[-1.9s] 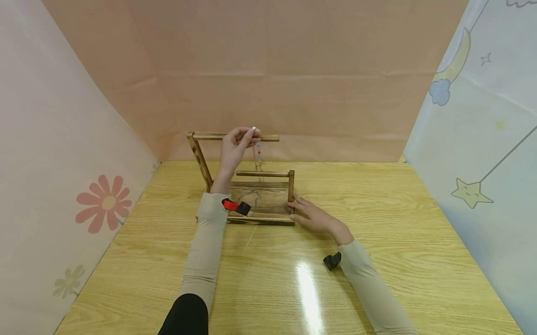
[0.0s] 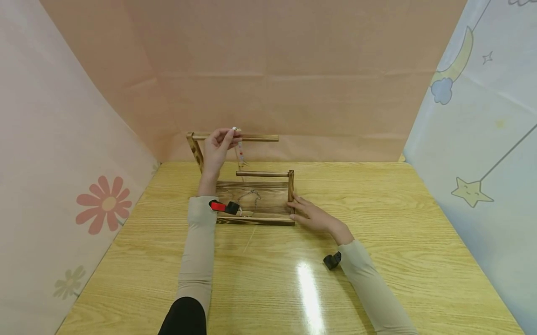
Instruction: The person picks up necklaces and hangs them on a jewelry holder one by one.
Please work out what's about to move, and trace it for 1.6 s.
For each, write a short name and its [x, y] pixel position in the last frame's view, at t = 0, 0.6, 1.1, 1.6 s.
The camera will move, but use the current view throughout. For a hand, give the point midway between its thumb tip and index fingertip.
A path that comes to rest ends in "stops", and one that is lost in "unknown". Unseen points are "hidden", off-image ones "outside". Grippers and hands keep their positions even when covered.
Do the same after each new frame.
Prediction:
colorful beaded necklace: [240, 155] [236, 155] [231, 155] [228, 155]
left hand: [237, 131] [232, 132] [225, 131] [222, 131]

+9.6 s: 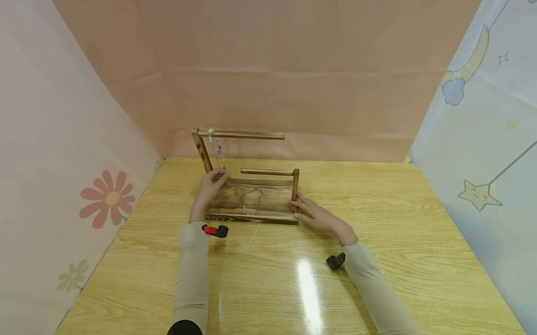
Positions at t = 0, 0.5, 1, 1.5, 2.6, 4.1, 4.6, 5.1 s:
left hand: [231, 174] [235, 180] [236, 183] [238, 189] [244, 204] [248, 208] [247, 207] [243, 201]

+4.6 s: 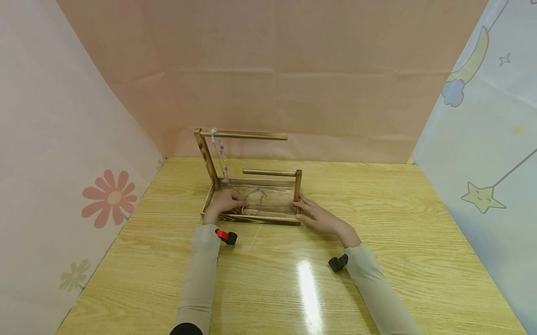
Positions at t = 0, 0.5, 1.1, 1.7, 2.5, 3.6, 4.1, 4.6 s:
thin metal chain necklace: [254, 200] [254, 200] [254, 199] [254, 199] [253, 198] [249, 195] [249, 193] [246, 190]
left hand: [249, 207] [245, 201] [247, 197] [249, 194] [245, 186] [243, 177] [243, 174] [241, 171]

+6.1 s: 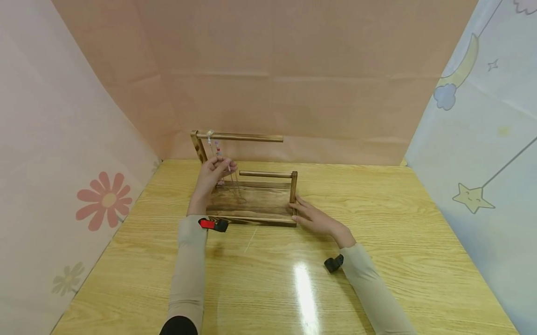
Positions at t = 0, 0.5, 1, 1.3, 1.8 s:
thin metal chain necklace: [236, 184] [236, 179] [237, 173] [239, 171] [242, 170]
left hand: [232, 161] [233, 155] [235, 150] [237, 147] [240, 146]

